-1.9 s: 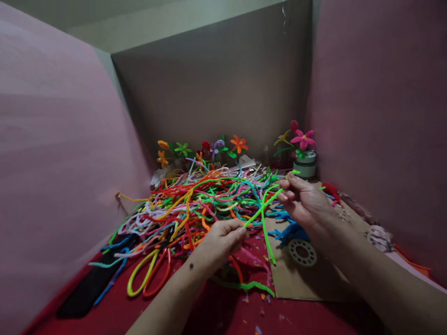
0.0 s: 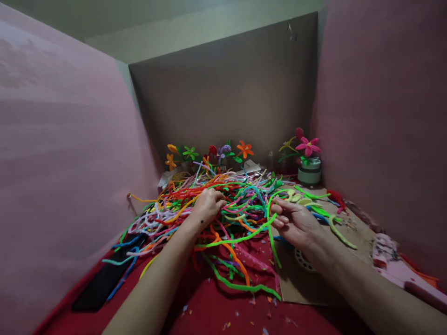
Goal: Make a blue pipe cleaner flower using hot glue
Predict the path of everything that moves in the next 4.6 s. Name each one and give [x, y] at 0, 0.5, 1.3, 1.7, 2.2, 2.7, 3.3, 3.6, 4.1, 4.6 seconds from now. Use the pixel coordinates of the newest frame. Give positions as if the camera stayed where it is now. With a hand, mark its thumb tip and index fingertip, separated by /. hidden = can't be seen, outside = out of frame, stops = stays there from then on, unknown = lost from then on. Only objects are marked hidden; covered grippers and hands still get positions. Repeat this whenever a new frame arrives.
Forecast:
bright green pipe cleaner: [246, 238] [245, 252] [250, 255] [252, 254] [253, 233] [260, 220] [261, 214] [262, 216] [252, 227] [262, 230]
left hand: [226, 201]/[228, 202] [227, 209]/[228, 213] [233, 213]/[235, 211] [234, 223]/[234, 221] [253, 220]/[258, 218] [261, 225]/[259, 223] [259, 220]/[253, 234] [256, 230]/[246, 248] [221, 255]/[221, 269] [224, 273]/[229, 284]
right hand: [273, 201]/[279, 202] [267, 208]/[272, 211] [265, 213]/[267, 213] [266, 213]/[268, 213] [265, 211]/[267, 209] [269, 206]/[271, 207] [276, 199]/[280, 202] [285, 193]/[290, 196] [294, 192]/[302, 194] [296, 191]/[305, 187]

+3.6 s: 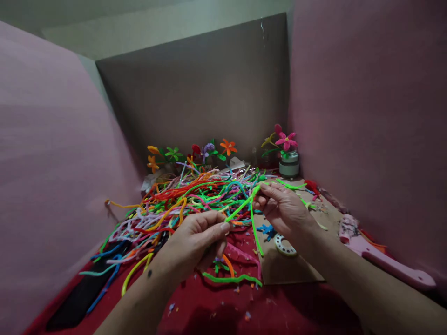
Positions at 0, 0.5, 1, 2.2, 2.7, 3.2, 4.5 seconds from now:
bright green pipe cleaner: [237, 210] [229, 221] [239, 224] [250, 280] [206, 279] [211, 271] [212, 280]
left hand: [231, 224]/[223, 241] [200, 251]/[201, 265] [203, 268]/[208, 278] [210, 271]/[220, 262] [227, 221]/[226, 228] [230, 216]/[232, 223] [234, 228]/[232, 231]
right hand: [259, 187]/[264, 189] [267, 185]/[274, 186] [270, 184]/[277, 179] [246, 199]/[253, 201] [228, 209]/[231, 212] [233, 206]/[233, 207] [233, 217]/[236, 216]

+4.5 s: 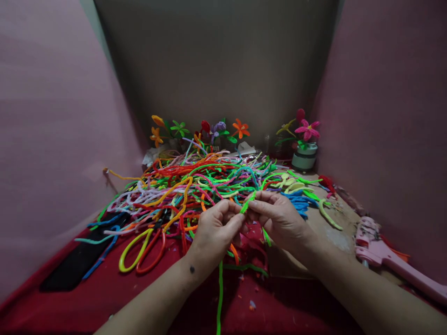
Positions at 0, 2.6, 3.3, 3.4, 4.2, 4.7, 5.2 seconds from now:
bright green pipe cleaner: [221, 267] [228, 249] [227, 265] [226, 265] [222, 271] [223, 268] [223, 274]
scissors with red and yellow handles: [156, 228] [207, 209] [240, 208] stops
left hand: [247, 214]/[244, 218] [197, 235]/[203, 209] [226, 220]/[236, 205] [227, 220]/[235, 208] [222, 224]/[232, 208] stops
right hand: [250, 203]/[251, 202] [255, 200]/[257, 200] [265, 188]/[263, 187] [264, 189]/[262, 188] [261, 191]/[263, 191] stops

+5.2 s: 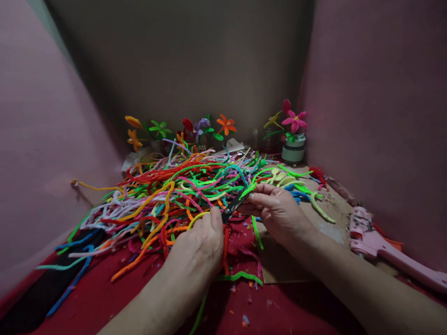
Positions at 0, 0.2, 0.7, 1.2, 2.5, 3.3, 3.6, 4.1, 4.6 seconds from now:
bright green pipe cleaner: [204, 301] [204, 303] [215, 289] [215, 290] [210, 289] [211, 290] [211, 288] [214, 284] [211, 274]
scissors with red and yellow handles: [226, 215] [227, 214] [228, 214] [228, 215] [226, 215] [226, 216] [226, 216] [227, 215] [212, 202]
left hand: [206, 232]/[217, 213] [209, 230]/[216, 214] [212, 233]/[224, 216] [209, 234]/[221, 214] [204, 236]/[217, 212] [209, 234]/[222, 213] [208, 232]/[219, 213] [204, 236]/[218, 218] [214, 225]/[216, 199]
right hand: [246, 197]/[248, 194] [247, 196]/[249, 194] [246, 194]/[245, 192] [245, 195]/[245, 194] [245, 197]/[245, 196] [242, 199]/[240, 196] [241, 201]/[235, 197] [241, 201]/[237, 199] [242, 201]/[243, 200]

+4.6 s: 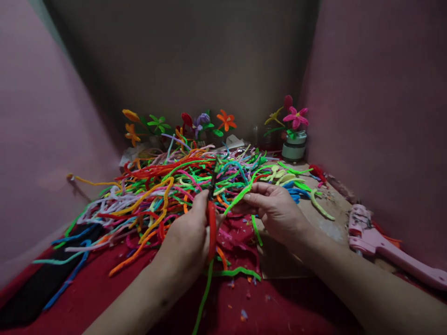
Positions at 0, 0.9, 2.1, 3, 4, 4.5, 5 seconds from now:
bright green pipe cleaner: [210, 270] [223, 264] [209, 262] [210, 279] [216, 277] [205, 284] [211, 280]
scissors with red and yellow handles: [211, 197] [219, 191] hidden [227, 210] [227, 211] [224, 207] [228, 212]
left hand: [213, 221]/[216, 195] [238, 216]/[228, 211] unknown
right hand: [242, 196]/[243, 196] [237, 199]/[236, 205] [235, 207]/[236, 206] [247, 189]/[247, 190] [249, 190]/[251, 191] [247, 187]/[250, 189] [245, 192]/[248, 192]

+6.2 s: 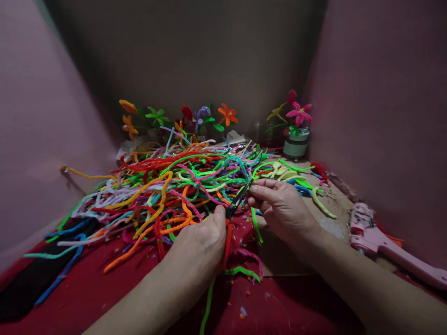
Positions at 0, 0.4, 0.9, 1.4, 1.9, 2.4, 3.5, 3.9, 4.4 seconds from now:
bright green pipe cleaner: [211, 287] [195, 270] [190, 276] [186, 271] [190, 266] [197, 294] [188, 297] [195, 284] [197, 265]
scissors with red and yellow handles: [230, 211] [208, 189] [211, 193] [209, 191] [211, 190] [226, 205] [223, 203] [221, 199] [202, 183]
left hand: [210, 231]/[223, 216] [236, 208]/[232, 205] [238, 212]/[224, 193] [233, 213]/[221, 191] [225, 208]/[222, 190] [208, 220]/[221, 192] [204, 219]/[218, 195] [211, 217]/[221, 198] [230, 206]/[225, 188]
right hand: [247, 188]/[252, 188] [243, 194]/[245, 194] [243, 189]/[239, 195] [242, 192]/[239, 195] [245, 189]/[245, 193] [250, 188]/[253, 189] [251, 185]/[255, 188] [250, 183]/[253, 186] [240, 195]/[240, 199]

